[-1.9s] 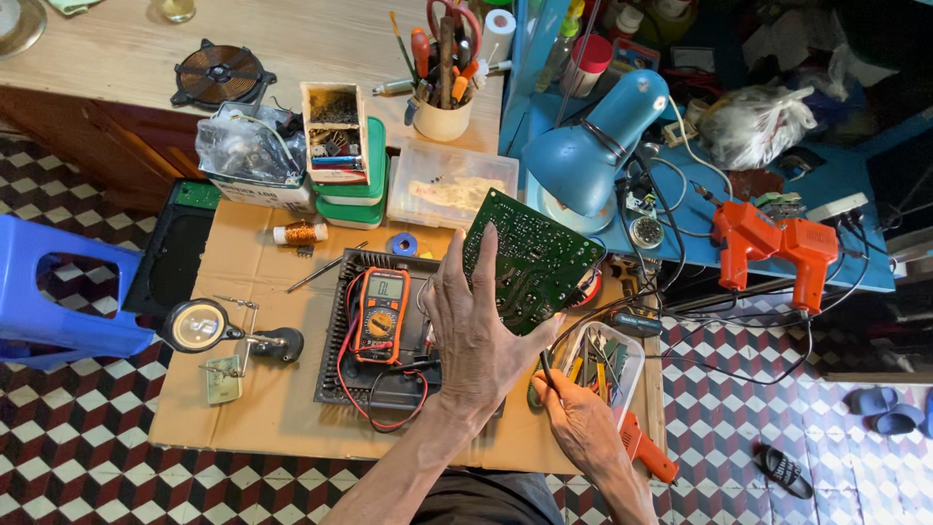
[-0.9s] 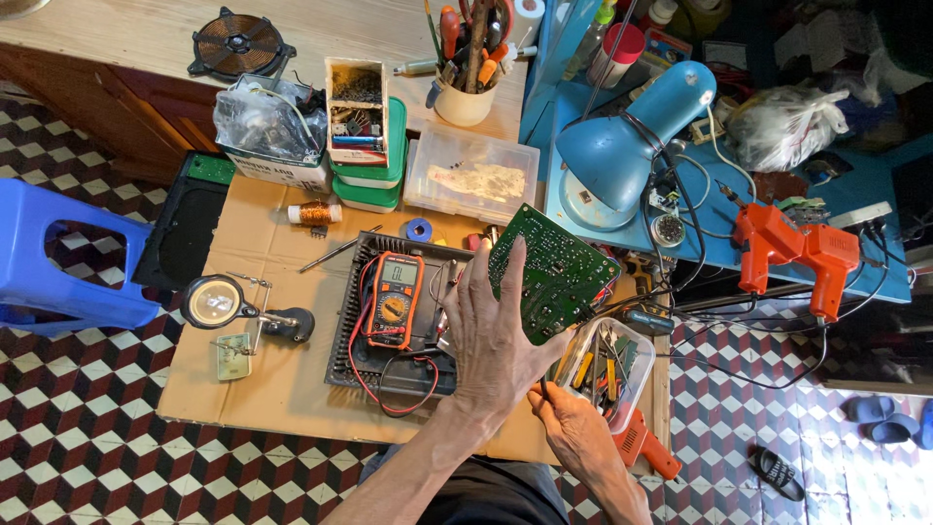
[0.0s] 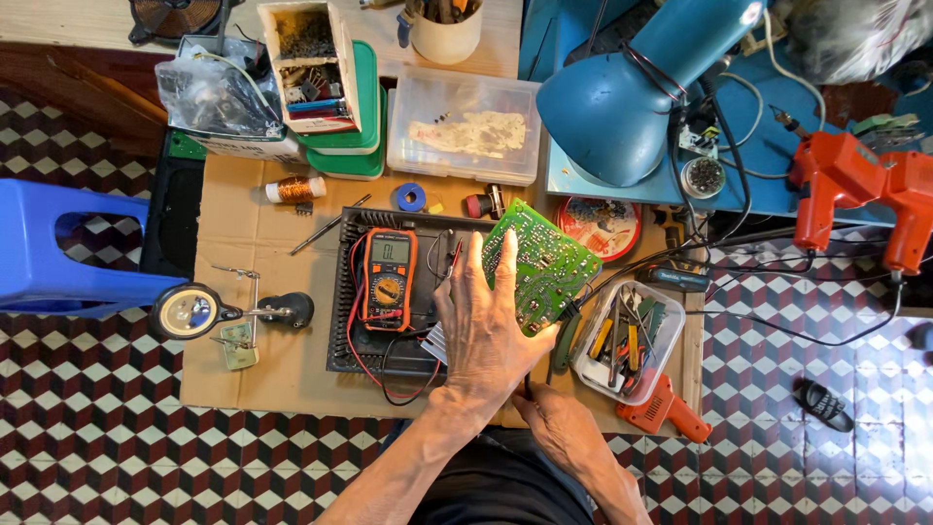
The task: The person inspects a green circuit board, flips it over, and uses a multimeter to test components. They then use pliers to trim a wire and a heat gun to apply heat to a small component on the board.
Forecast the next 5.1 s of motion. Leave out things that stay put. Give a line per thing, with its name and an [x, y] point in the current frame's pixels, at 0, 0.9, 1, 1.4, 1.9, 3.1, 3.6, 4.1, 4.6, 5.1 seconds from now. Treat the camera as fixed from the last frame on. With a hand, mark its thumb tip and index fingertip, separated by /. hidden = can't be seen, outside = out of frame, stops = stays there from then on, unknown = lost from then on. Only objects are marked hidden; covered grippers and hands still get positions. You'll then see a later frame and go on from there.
thin black hand tool: [526, 386] [526, 358] [526, 358] hidden hidden hidden hidden hidden hidden hidden
left hand: [555, 331]/[505, 231] [541, 321]/[510, 228] [542, 324]/[513, 231] [539, 322]/[513, 230] [538, 328]/[512, 233] [536, 330]/[511, 233] [536, 335]/[507, 237] [531, 330]/[507, 236] [543, 341]/[503, 246] [545, 343]/[502, 249]
right hand: [520, 400]/[527, 403] [567, 250]/[561, 236] [565, 250]/[560, 235] [563, 251]/[559, 242] [562, 253]/[558, 242] [559, 258]/[557, 244] [558, 257]/[556, 244] [557, 258]/[554, 244] [556, 262]/[552, 246] [555, 266]/[554, 256]

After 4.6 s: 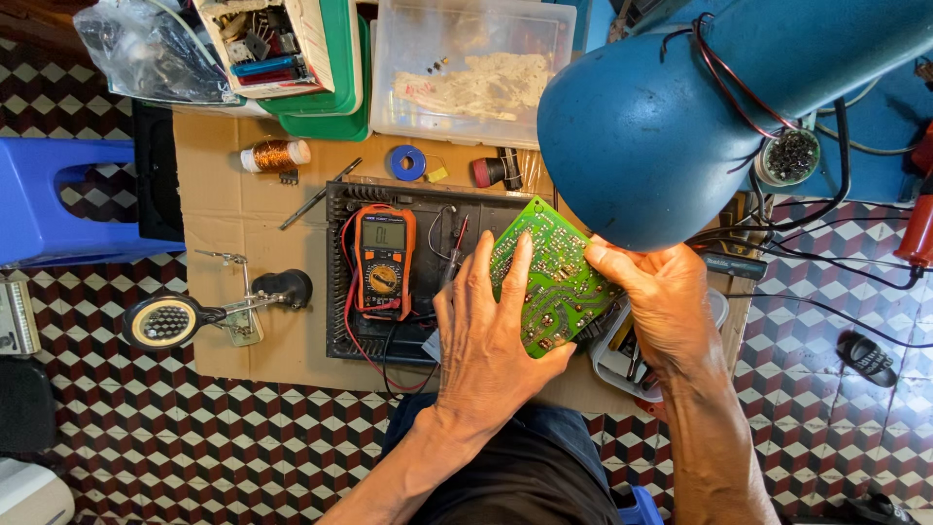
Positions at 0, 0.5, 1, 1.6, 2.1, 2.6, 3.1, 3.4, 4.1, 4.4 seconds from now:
green circuit board with heatsink: [551, 276] [550, 277] [548, 280] [547, 286] [547, 289] [548, 289] [549, 285] [548, 275] [568, 297] [567, 296]
left hand: [567, 349]/[521, 237] [571, 350]/[519, 242] [574, 348]/[518, 246] [582, 355]/[511, 249] [588, 357]/[506, 251] [587, 358]/[507, 250] [584, 355]/[509, 248] [581, 336]/[505, 236] [554, 234]/[565, 213] [557, 233]/[569, 225]
right hand: [596, 249]/[595, 221] [595, 250]/[596, 233] [587, 251]/[587, 226] [584, 252]/[584, 226] [582, 253]/[584, 224] [583, 252]/[582, 223] [596, 251]/[595, 219] [583, 293]/[583, 253] [607, 280]/[604, 239] [605, 280]/[605, 240]

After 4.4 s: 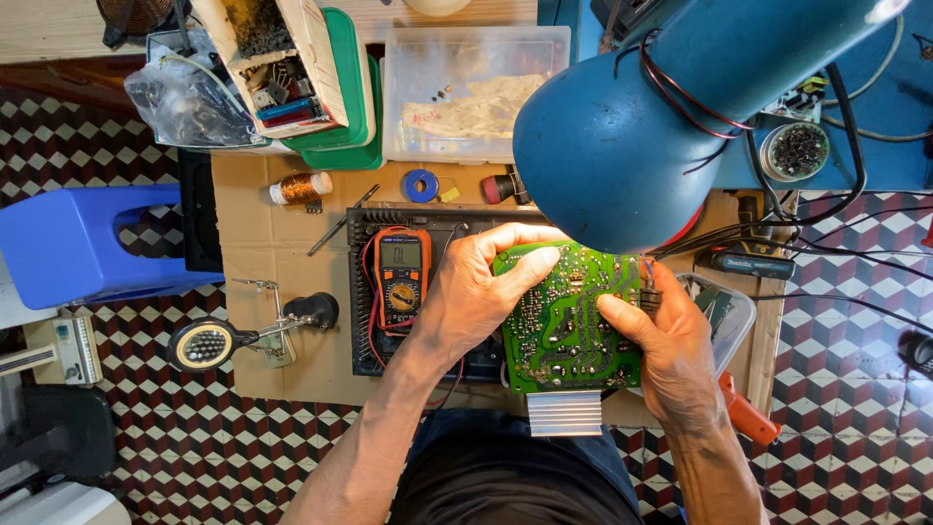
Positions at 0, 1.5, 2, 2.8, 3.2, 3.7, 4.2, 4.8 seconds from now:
left hand: [553, 258]/[567, 248] [541, 258]/[552, 257] [542, 259]/[552, 256] [544, 262]/[555, 259] [541, 258]/[553, 257] stops
right hand: [608, 300]/[609, 259] [598, 304]/[596, 278] [594, 306]/[598, 263] [599, 312]/[607, 263] [597, 309]/[599, 265] [597, 308]/[590, 275] stops

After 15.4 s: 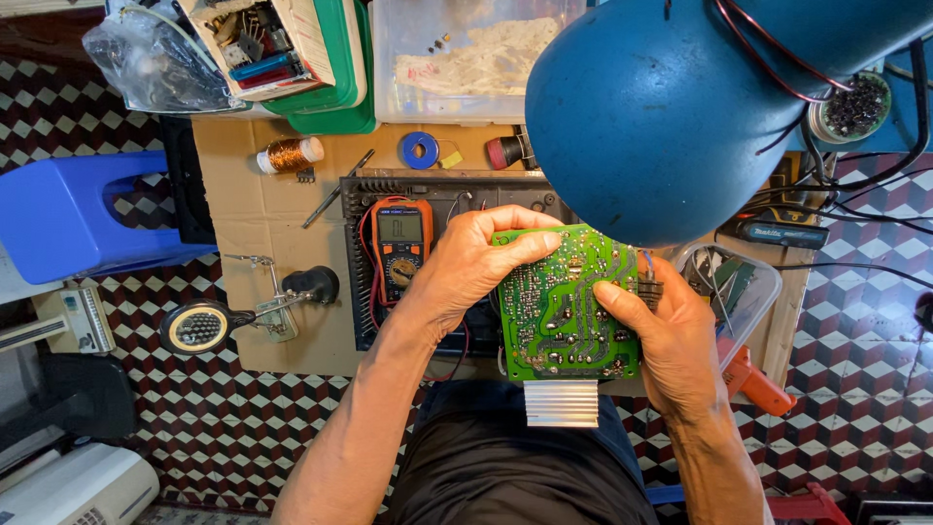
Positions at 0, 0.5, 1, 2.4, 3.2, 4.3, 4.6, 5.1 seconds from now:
green circuit board with heatsink: [567, 303] [568, 305] [566, 308] [569, 301] [572, 307] [666, 359] [677, 378] [693, 370]
left hand: [552, 240]/[562, 235] [550, 237]/[559, 234] [553, 237]/[559, 234] [560, 248]/[572, 244] [562, 244]/[572, 231] [415, 253]/[427, 267] [463, 242]/[457, 244] [462, 217]/[473, 230]
right hand: [606, 289]/[605, 251] [605, 287]/[603, 252] [604, 287]/[595, 254] [605, 297]/[609, 254] [612, 308]/[611, 267] [718, 368]/[712, 329] [726, 394]/[718, 355] [753, 386]/[752, 347]

